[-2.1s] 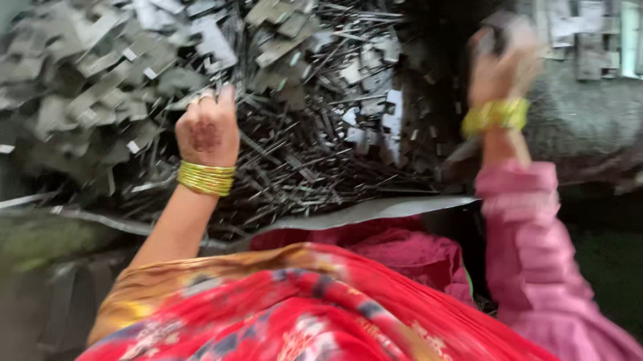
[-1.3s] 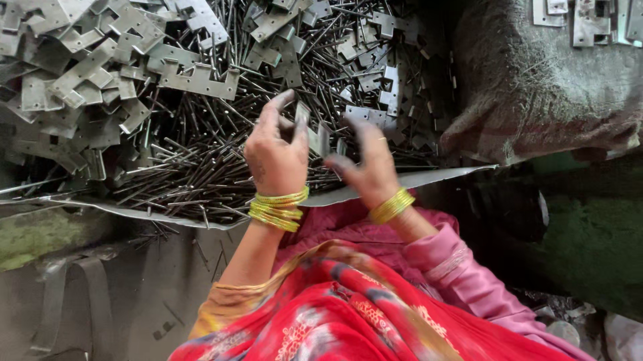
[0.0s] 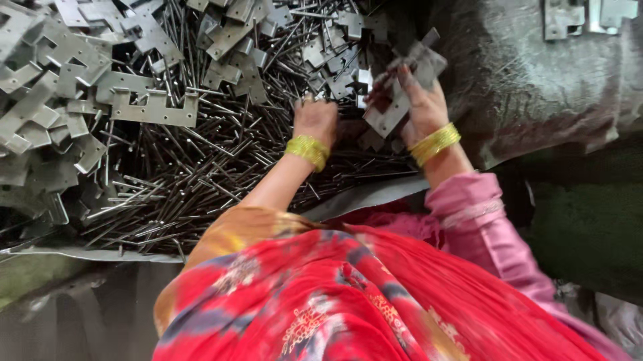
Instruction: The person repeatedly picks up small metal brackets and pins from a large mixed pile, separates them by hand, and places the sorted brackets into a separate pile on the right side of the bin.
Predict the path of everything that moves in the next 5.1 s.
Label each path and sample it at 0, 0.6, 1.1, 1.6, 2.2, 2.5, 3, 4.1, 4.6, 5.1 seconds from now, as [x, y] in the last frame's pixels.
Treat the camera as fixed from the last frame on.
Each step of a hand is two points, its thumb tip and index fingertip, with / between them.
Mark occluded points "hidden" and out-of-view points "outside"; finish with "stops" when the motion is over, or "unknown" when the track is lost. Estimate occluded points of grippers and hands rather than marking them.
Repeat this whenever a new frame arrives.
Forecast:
metal hinge bracket: [404, 92] [287, 177] [291, 168] outside [541, 7] [541, 7] [541, 7] hidden hidden hidden
metal hinge bracket: [154, 108] [154, 108] [154, 108] [147, 82] hidden hidden hidden hidden hidden hidden
metal hinge bracket: hidden hidden hidden hidden [348, 75] [350, 88] [447, 102] [254, 191] [399, 47] [512, 19]
metal hinge bracket: [123, 86] [123, 86] [123, 86] [123, 86] [123, 86] [123, 86] [123, 86] hidden [92, 110] [258, 137]
left hand: [334, 126]/[332, 119] [306, 133]/[287, 98] [278, 155]/[283, 141] [176, 96]/[169, 89] [267, 127]/[262, 119] [269, 111]/[271, 105] [369, 104]/[367, 107] [249, 199]/[251, 185] [81, 114]/[96, 87] [242, 122]/[241, 121]
right hand: [404, 68]/[398, 70] [325, 121]/[298, 139] [311, 169]/[310, 154] [476, 5]/[508, 2] [357, 75]/[342, 74] [337, 99]/[346, 92] [438, 88]/[432, 88] [274, 185]/[271, 163] [406, 59]/[417, 52] [318, 129]/[308, 123]

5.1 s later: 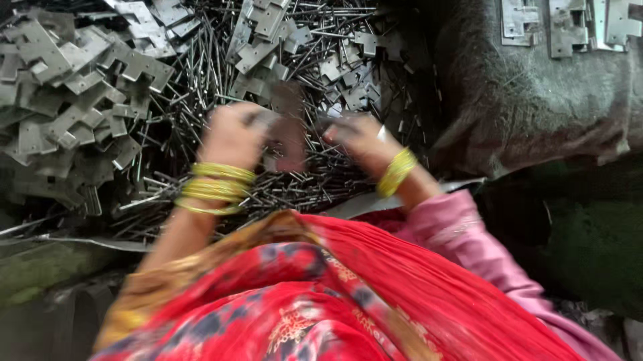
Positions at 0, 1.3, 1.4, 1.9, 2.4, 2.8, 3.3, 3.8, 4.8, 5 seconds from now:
metal hinge bracket: hidden [398, 143] [381, 149] [314, 181] [287, 179] [228, 194] [265, 132] [502, 28] stops
metal hinge bracket: hidden hidden hidden [276, 161] [253, 147] [289, 171] hidden hidden hidden hidden
metal hinge bracket: hidden hidden hidden hidden hidden hidden [110, 98] [269, 100] hidden hidden
metal hinge bracket: hidden hidden hidden hidden hidden hidden hidden hidden [446, 38] [411, 103]
thin steel pin: hidden [381, 151] [372, 153] [334, 177] [311, 173] [279, 168] hidden hidden hidden hidden
left hand: [267, 117]/[265, 116] [237, 104]/[238, 109] [241, 124]/[244, 129] [243, 141]/[245, 138] [247, 158]/[230, 141] [288, 177]/[281, 171] [134, 103]/[118, 103] [268, 138]/[251, 129] [334, 130]/[336, 132] [309, 137]/[303, 129]
right hand: [336, 125]/[327, 120] [391, 126]/[385, 121] [379, 129]/[373, 123] [336, 149]/[331, 141] [316, 140]/[305, 142] [290, 144]/[290, 133] [327, 128]/[330, 119] [378, 99]/[384, 78] [430, 50]/[436, 45] [410, 96]/[410, 84]

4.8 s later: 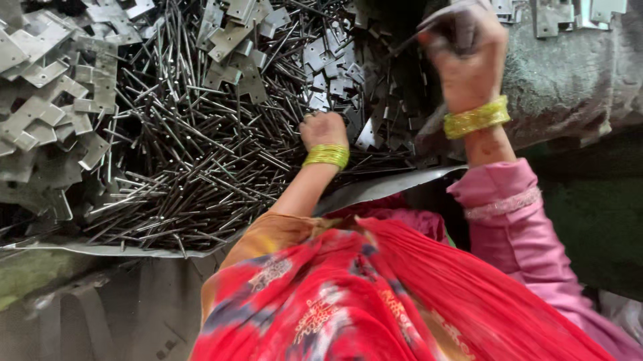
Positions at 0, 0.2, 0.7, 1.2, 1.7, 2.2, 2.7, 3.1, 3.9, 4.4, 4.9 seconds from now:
metal hinge bracket: [447, 22] [410, 92] [267, 154] [249, 173] [501, 14] outside [511, 7] stops
metal hinge bracket: hidden hidden hidden hidden hidden hidden [287, 175] [354, 42] [543, 68] [418, 156] [407, 141]
thin steel pin: hidden hidden hidden hidden hidden hidden hidden hidden [471, 70] [389, 171] [382, 158]
left hand: [330, 121]/[331, 123] [304, 128]/[297, 120] [271, 172]/[256, 166] [240, 148]/[230, 135] [81, 93]/[35, 78] [88, 111]/[98, 124] [273, 163]/[271, 161] [213, 182]/[200, 166] [336, 70]/[333, 71] [318, 66]/[318, 68] [340, 91]/[337, 96]
right hand: [429, 35]/[436, 30] [408, 85]/[407, 72] [266, 140]/[261, 143] [272, 180]/[270, 165] [489, 27]/[514, 21] outside [280, 193]/[272, 161] [335, 54]/[330, 49] [532, 49]/[510, 62] [418, 138]/[408, 134] [399, 134]/[387, 125]

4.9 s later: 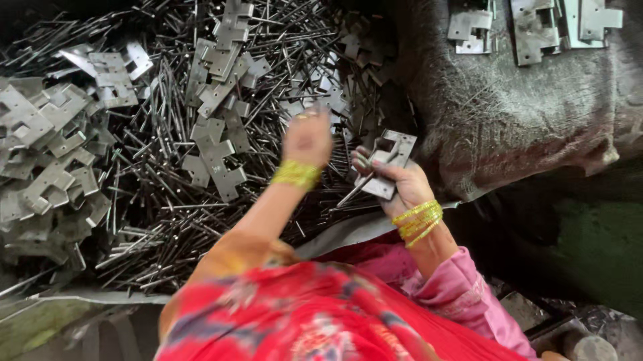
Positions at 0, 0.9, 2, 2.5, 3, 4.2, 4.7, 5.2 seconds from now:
metal hinge bracket: [388, 163] [409, 170] [155, 252] [207, 227] [230, 230] [147, 278] [442, 26] [376, 70]
thin steel pin: [364, 183] [385, 200] [223, 224] hidden hidden hidden hidden hidden
left hand: [322, 114]/[321, 118] [348, 103]/[346, 102] [215, 239]/[214, 231] [244, 194]/[236, 190] [244, 147]/[232, 139] [100, 194]/[88, 186] [37, 190]/[24, 192] [183, 221]/[182, 212]
right hand: [378, 158]/[367, 148] [397, 176]/[390, 161] [240, 195]/[228, 188] [272, 171]/[263, 171] [298, 161]/[280, 167] [256, 215]/[256, 200] outside [289, 114]/[290, 127]

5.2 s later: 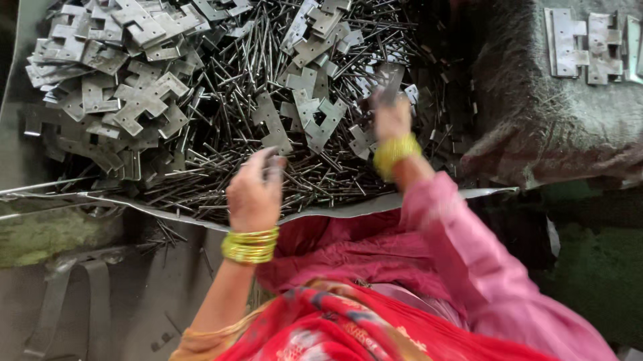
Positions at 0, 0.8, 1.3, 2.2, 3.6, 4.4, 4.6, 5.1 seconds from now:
metal hinge bracket: [388, 82] [508, 129] [386, 157] [368, 146] [595, 30] [586, 39] stops
metal hinge bracket: hidden [346, 153] [319, 145] hidden hidden hidden hidden hidden
metal hinge bracket: hidden hidden hidden hidden hidden [378, 92] [369, 81] [448, 115]
left hand: [280, 157]/[276, 150] [333, 158]/[336, 151] [302, 149]/[299, 138] [175, 108]/[170, 114] [263, 159]/[255, 142] [259, 182]/[261, 166] [330, 147]/[329, 145] [309, 125]/[303, 117]
right hand: [377, 88]/[371, 101] [504, 103]/[493, 107] [368, 136]/[362, 135] [367, 153]/[366, 141] [581, 43]/[601, 37] [363, 95]/[373, 93] [364, 91]/[372, 90] [449, 92]/[433, 108]

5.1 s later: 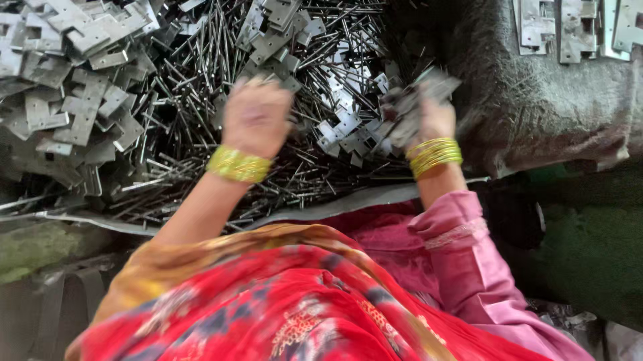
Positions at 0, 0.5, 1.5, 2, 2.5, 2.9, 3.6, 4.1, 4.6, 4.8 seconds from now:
metal hinge bracket: [422, 105] [317, 153] [402, 135] [507, 59] [489, 55] hidden hidden [593, 40] [593, 40] hidden
metal hinge bracket: hidden hidden hidden hidden [81, 50] [141, 88] [140, 110] stops
metal hinge bracket: hidden hidden hidden hidden hidden hidden [363, 66] [399, 133] [338, 141] [332, 134]
metal hinge bracket: hidden hidden hidden hidden hidden hidden [317, 159] [315, 145] [319, 161] [317, 154]
left hand: [284, 124]/[276, 116] [301, 163]/[295, 156] [272, 150]/[270, 154] [249, 169]/[246, 163] [111, 70]/[106, 64] [171, 110]/[154, 87] [294, 129]/[295, 125] [309, 131]/[305, 123] [313, 145]/[295, 131] [311, 163]/[312, 156]
right hand: [421, 82]/[407, 100] [320, 135]/[314, 137] [405, 143]/[410, 133] [435, 76]/[447, 61] [432, 72]/[448, 48] [260, 162]/[257, 111] [355, 77]/[369, 74] [406, 106]/[398, 109] [326, 127]/[320, 124] [325, 127]/[328, 113]

